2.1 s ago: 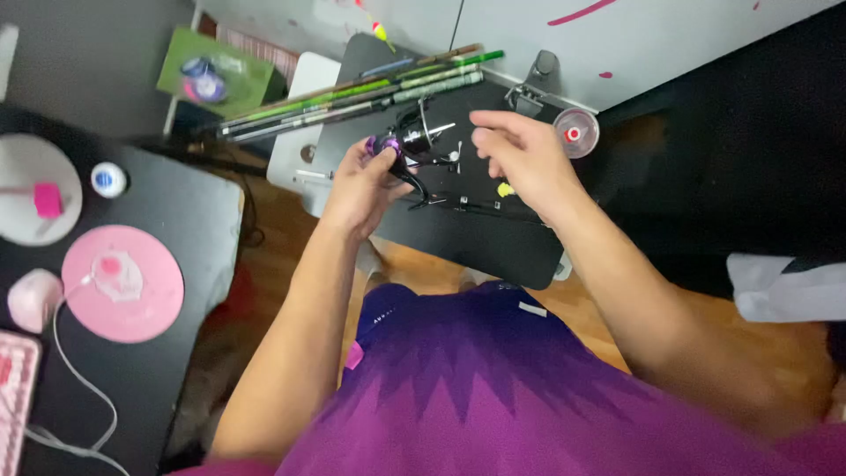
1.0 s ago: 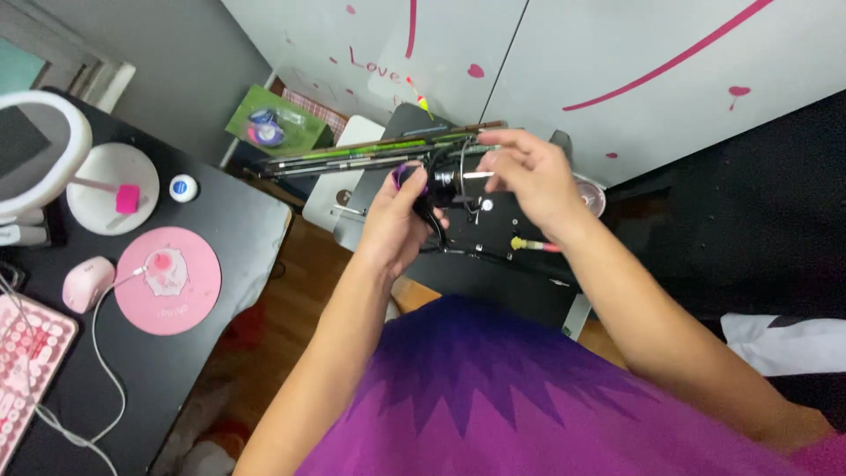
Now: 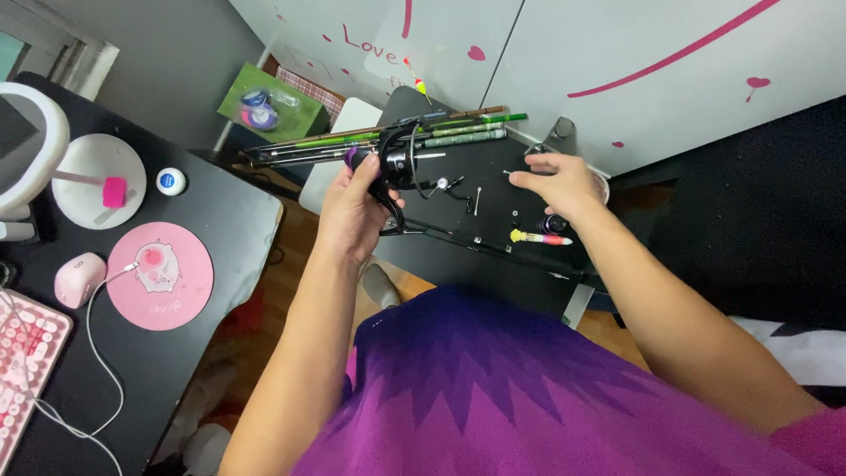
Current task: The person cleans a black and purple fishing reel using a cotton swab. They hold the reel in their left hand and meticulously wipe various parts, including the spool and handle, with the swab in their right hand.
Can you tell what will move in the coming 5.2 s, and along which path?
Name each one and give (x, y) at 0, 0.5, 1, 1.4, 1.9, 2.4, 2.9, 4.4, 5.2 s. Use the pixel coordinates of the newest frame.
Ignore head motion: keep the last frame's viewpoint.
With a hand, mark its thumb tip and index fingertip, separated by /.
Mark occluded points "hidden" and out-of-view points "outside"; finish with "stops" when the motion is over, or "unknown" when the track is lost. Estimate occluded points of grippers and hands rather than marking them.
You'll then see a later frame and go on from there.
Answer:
black and purple fishing reel: (389, 164) (371, 144) (344, 113) (338, 114) (339, 112) (344, 116) (388, 111) (472, 117) (433, 124)
cotton swab: (477, 201) (477, 201) (477, 201) (477, 201) (477, 201) (494, 200) (503, 187) (511, 68) (533, 104)
left hand: (373, 158)/(381, 161) (354, 135)/(365, 135) (323, 101)/(343, 110) (315, 102)/(335, 107) (316, 102)/(337, 109) (322, 106)/(339, 113) (361, 96)/(390, 105) (433, 88)/(489, 102) (402, 99)/(444, 115)
right hand: (513, 180)/(530, 161) (460, 191)/(473, 174) (452, 216)/(459, 196) (455, 228)/(460, 206) (463, 205)/(477, 201) (469, 197)/(487, 204) (496, 184)/(497, 186) (516, 85)/(521, 79) (511, 117)/(516, 111)

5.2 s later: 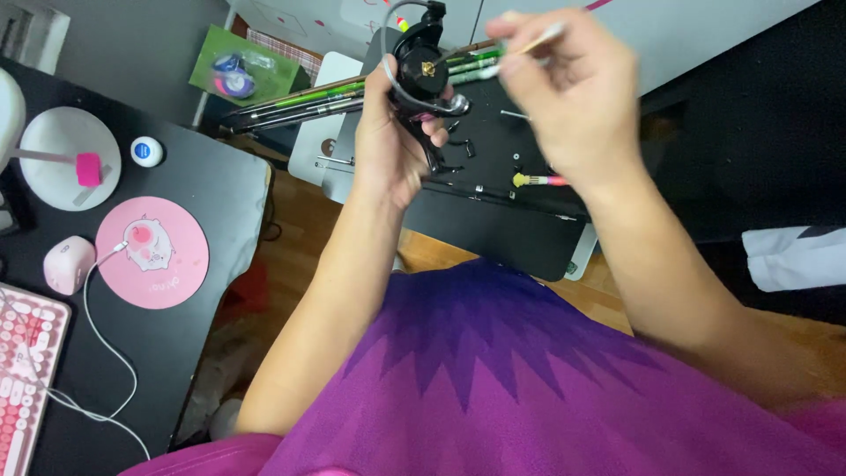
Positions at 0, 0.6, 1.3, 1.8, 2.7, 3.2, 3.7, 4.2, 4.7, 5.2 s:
black and purple fishing reel: (420, 82) (435, 91) (438, 111) (425, 104) (434, 88) (427, 86) (438, 90) (441, 100) stops
cotton swab: (525, 50) (490, 71) (482, 87) (472, 112) (469, 73) (469, 83) (471, 84) (471, 76) (477, 105) (489, 95)
left hand: (384, 57)/(431, 70) (394, 67)/(449, 82) (406, 79)/(445, 99) (408, 73)/(414, 88) (397, 68)/(442, 87) (386, 69)/(433, 89) (402, 67)/(436, 89) (407, 76)/(448, 103) (432, 78)/(422, 93) (425, 69)/(434, 95)
right hand: (505, 57)/(509, 50) (500, 76)/(499, 68) (494, 90)/(493, 83) (472, 115)/(476, 113) (475, 72)/(468, 70) (480, 81)/(471, 82) (480, 88)/(481, 77) (480, 80)/(478, 70) (487, 104)/(490, 99) (500, 91)/(502, 84)

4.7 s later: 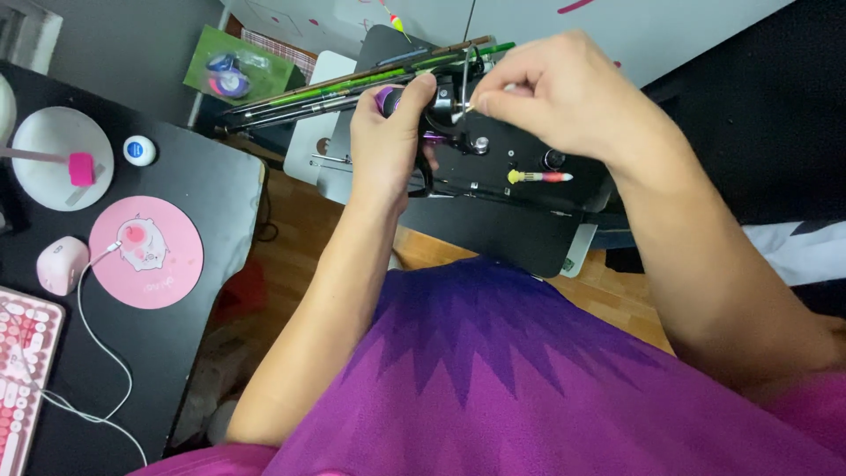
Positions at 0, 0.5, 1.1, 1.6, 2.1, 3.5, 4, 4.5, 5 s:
black and purple fishing reel: (434, 107) (433, 102) (440, 115) (436, 128) (432, 127) (439, 151) (434, 135) (445, 130) (455, 143)
cotton swab: (473, 104) (485, 94) (475, 82) (467, 98) (460, 106) (473, 121) (464, 126) (478, 140) (493, 141)
left hand: (427, 77)/(418, 92) (420, 69)/(429, 94) (430, 82)/(429, 108) (425, 95)/(423, 120) (421, 94)/(426, 123) (432, 117)/(433, 141) (417, 101)/(424, 125) (423, 101)/(437, 123) (446, 110)/(447, 132)
right hand: (483, 104)/(486, 98) (496, 90)/(498, 83) (490, 73)/(494, 63) (474, 92)/(477, 85) (468, 100)/(472, 94) (483, 112)/(485, 104) (471, 129)/(474, 124) (491, 142)/(489, 140) (509, 136)/(508, 133)

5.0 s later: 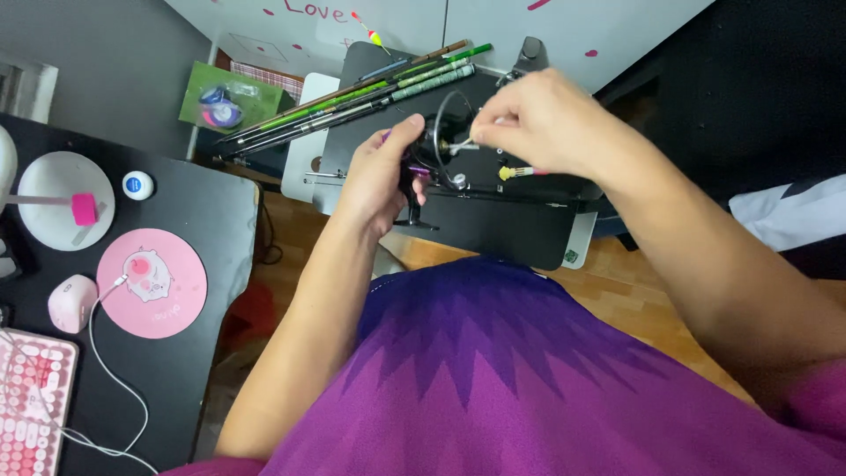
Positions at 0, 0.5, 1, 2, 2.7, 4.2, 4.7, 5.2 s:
black and purple fishing reel: (430, 147) (432, 128) (424, 93) (430, 80) (421, 86) (405, 72) (427, 72) (430, 82)
cotton swab: (467, 141) (466, 95) (461, 81) (476, 43) (461, 47) (485, 92) (472, 111) (459, 105)
left hand: (416, 116)/(422, 138) (419, 97)/(411, 115) (404, 69)/(396, 85) (378, 48)/(445, 68) (370, 54)/(436, 70) (355, 57)/(421, 70) (374, 50)/(445, 67) (383, 56)/(450, 86)
right hand: (481, 135)/(481, 132) (477, 88)/(478, 84) (475, 82)/(476, 69) (485, 40)/(490, 43) (470, 45)/(469, 51) (499, 90)/(493, 92) (472, 112)/(457, 115) (468, 106)/(462, 107)

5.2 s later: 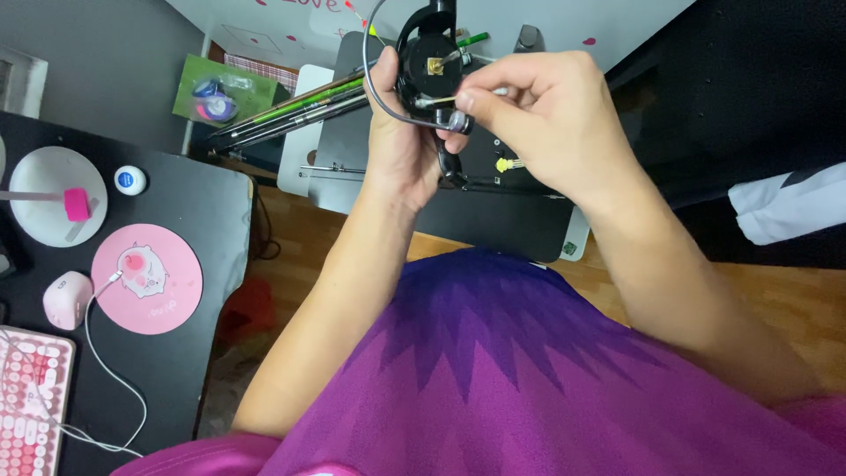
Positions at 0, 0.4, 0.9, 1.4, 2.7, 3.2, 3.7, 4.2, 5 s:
black and purple fishing reel: (428, 74) (422, 76) (416, 81) (417, 67) (410, 69) (435, 70) (437, 71) (437, 64) (440, 60)
cotton swab: (457, 98) (459, 101) (462, 104) (467, 91) (481, 32) (471, 26) (473, 29) (472, 25) (482, 35)
left hand: (382, 47)/(449, 79) (372, 53)/(444, 79) (366, 57)/(435, 79) (369, 42)/(437, 68) (365, 38)/(434, 79) (384, 37)/(456, 92) (390, 40)/(458, 82) stops
right hand: (467, 99)/(460, 100) (468, 103)/(470, 103) (469, 105)/(473, 104) (473, 95)/(475, 94) (487, 26)/(493, 28) (480, 24)/(485, 26) (489, 31)/(490, 26) (487, 25)/(490, 27) (495, 40)/(497, 36)

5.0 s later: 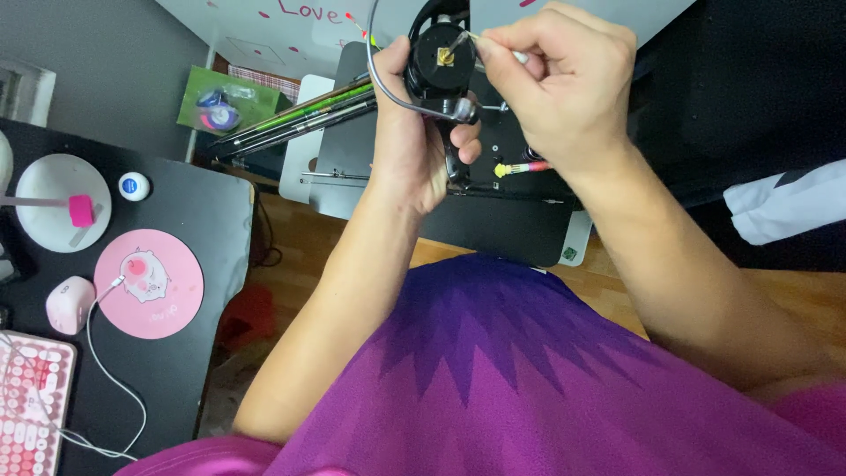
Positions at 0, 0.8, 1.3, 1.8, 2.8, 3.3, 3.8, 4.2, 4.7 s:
black and purple fishing reel: (440, 65) (413, 85) (427, 69) (431, 66) (404, 41) (433, 55) (438, 60) (444, 80) (443, 137)
cotton swab: (481, 40) (471, 117) (484, 88) (487, 88) (508, 44) (519, 21) (510, 24) (518, 36) (515, 112)
left hand: (392, 40)/(462, 74) (364, 49)/(439, 81) (376, 20)/(419, 23) (374, 23)/(416, 10) (391, 25)/(356, 8) (470, 74)/(377, 0) (478, 84)/outside (481, 92)/(403, 26) (465, 160)/(405, 106)
right hand: (494, 44)/(496, 41) (478, 117)/(482, 116) (490, 88)/(499, 82) (497, 96)/(503, 92) (643, 0)/(651, 38) (592, 44)/(580, 35) (588, 38)/(577, 25) (558, 37)/(591, 63) (524, 111)/(523, 106)

